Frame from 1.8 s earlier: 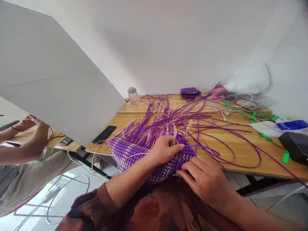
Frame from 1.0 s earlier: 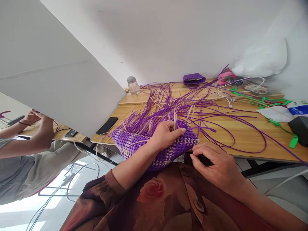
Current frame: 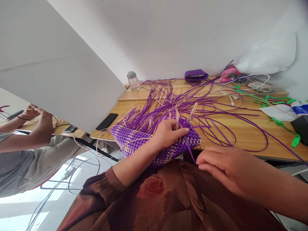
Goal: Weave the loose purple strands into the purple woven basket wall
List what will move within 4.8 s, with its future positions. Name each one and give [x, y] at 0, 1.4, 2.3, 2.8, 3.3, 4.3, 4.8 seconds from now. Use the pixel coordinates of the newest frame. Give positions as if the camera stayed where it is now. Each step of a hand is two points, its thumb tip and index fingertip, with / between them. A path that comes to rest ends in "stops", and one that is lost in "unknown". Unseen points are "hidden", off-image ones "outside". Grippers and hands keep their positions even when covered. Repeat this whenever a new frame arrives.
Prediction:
purple and cream woven basket: [153, 142] [154, 142] [155, 144] [155, 144] [158, 144] stops
long purple weaving strand: [191, 153] [195, 138] hidden hidden [187, 129] [187, 137] [190, 150]
left hand: [191, 130]/[184, 134] [195, 141]/[185, 141] [198, 143]/[186, 144] [196, 143]/[184, 144] [198, 142]/[188, 141] [194, 144]/[188, 140] [191, 148]/[184, 144]
right hand: [204, 158]/[204, 163] [199, 139]/[202, 143] unknown

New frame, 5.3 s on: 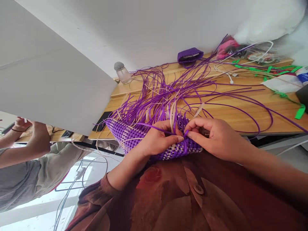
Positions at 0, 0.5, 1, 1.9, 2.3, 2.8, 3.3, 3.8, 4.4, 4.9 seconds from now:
long purple weaving strand: [185, 141] [189, 121] [192, 132] [192, 145] [196, 100] [195, 100] [185, 116] hidden hidden hidden
long purple weaving strand: hidden hidden hidden hidden hidden hidden hidden [180, 119] [178, 122] [190, 150]
left hand: [187, 139]/[180, 138] [192, 113]/[183, 112] [188, 117]/[181, 120] [192, 127]/[186, 130] [192, 127]/[185, 131] [198, 131]/[189, 135] [183, 139]/[179, 134] [185, 137]/[178, 132] [185, 138]/[178, 134] [187, 135]/[180, 137]
right hand: [190, 134]/[189, 134] [191, 123]/[191, 122] [193, 142]/[200, 152] [197, 132]/[196, 140] [196, 74]/[202, 78] [193, 64]/[201, 72] [184, 97]/[192, 103] [184, 115]/[188, 118] [184, 117]/[180, 119] [183, 142]/[175, 124]

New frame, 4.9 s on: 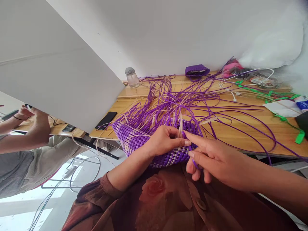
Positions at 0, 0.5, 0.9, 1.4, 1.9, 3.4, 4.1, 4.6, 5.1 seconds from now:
long purple weaving strand: [194, 160] [198, 169] [197, 169] [194, 168] [187, 162] hidden [195, 154] [199, 131] [187, 141]
left hand: [193, 145]/[185, 146] [192, 148]/[187, 145] [193, 148]/[185, 147] [192, 148]/[185, 138] [196, 150]/[184, 149] [194, 147]/[182, 146] [193, 150]/[181, 147] stops
right hand: [188, 151]/[180, 132] [190, 130]/[183, 134] [187, 135]/[192, 141] [204, 149]/[207, 156] [200, 152]/[208, 162] unknown

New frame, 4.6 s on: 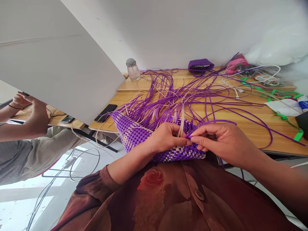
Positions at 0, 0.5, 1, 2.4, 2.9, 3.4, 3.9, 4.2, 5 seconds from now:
purple and cream woven basket: [156, 137] [156, 137] [156, 138] [155, 138] [155, 138] [156, 138] [156, 138] [157, 138] [163, 138]
long purple weaving strand: [202, 126] [189, 135] [182, 133] [203, 84] [189, 44] [203, 47] [178, 123] [172, 110] [173, 116]
left hand: [195, 146]/[183, 142] [195, 145]/[183, 142] [191, 144]/[182, 142] [196, 145]/[183, 142] [195, 143]/[181, 141] [195, 142]/[182, 140] [195, 140]/[179, 138] [198, 126]/[181, 127] [202, 127]/[189, 126]
right hand: [191, 138]/[191, 139] [191, 134]/[193, 137] [194, 138]/[185, 137] [189, 77]/[178, 105] [186, 58]/[170, 79] outside/[178, 6] [183, 127]/[192, 127] [168, 74]/[173, 81] [188, 113]/[182, 107]

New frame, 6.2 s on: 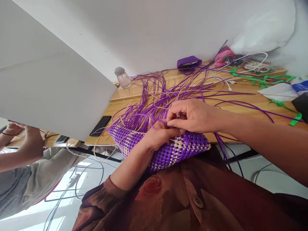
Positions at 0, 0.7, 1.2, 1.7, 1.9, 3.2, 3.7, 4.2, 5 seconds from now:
purple and cream woven basket: [157, 148] [156, 146] [156, 147] [154, 148] [153, 147] [151, 146] [149, 146] [149, 147] [146, 148]
long purple weaving strand: [163, 121] [187, 140] [189, 146] [185, 147] [183, 145] [182, 144] [182, 146] [184, 158] [183, 162]
left hand: [189, 131]/[181, 133] [188, 135]/[181, 133] [190, 147]/[180, 143] [188, 148]/[178, 145] [185, 148]/[176, 147] [187, 147]/[173, 146] [185, 146]/[172, 143] [184, 145]/[172, 144] [185, 149]/[178, 148]
right hand: [171, 123]/[172, 124] [192, 134]/[191, 136] [192, 139]/[192, 142] [187, 140]/[187, 144] [186, 138]/[188, 142] [183, 136]/[185, 137] [186, 154]/[187, 153] [189, 172]/[193, 176] [183, 174]/[190, 180]

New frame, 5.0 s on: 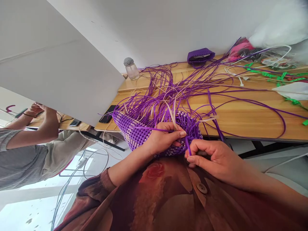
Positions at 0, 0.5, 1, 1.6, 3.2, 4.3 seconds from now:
purple and cream woven basket: [154, 133] [154, 133] [157, 133] [156, 134] [156, 137] [164, 133]
long purple weaving strand: [188, 147] [188, 151] [195, 108] [189, 110] hidden hidden
left hand: [191, 135]/[184, 135] [194, 138]/[185, 137] [192, 136]/[184, 137] [189, 126]/[184, 134] [177, 131]/[174, 128] [196, 123]/[187, 122]
right hand: [188, 157]/[193, 163] [191, 150]/[199, 159] [197, 92]/[206, 99] [193, 85]/[194, 93] [194, 136]/[194, 122] [242, 75]/[250, 78]

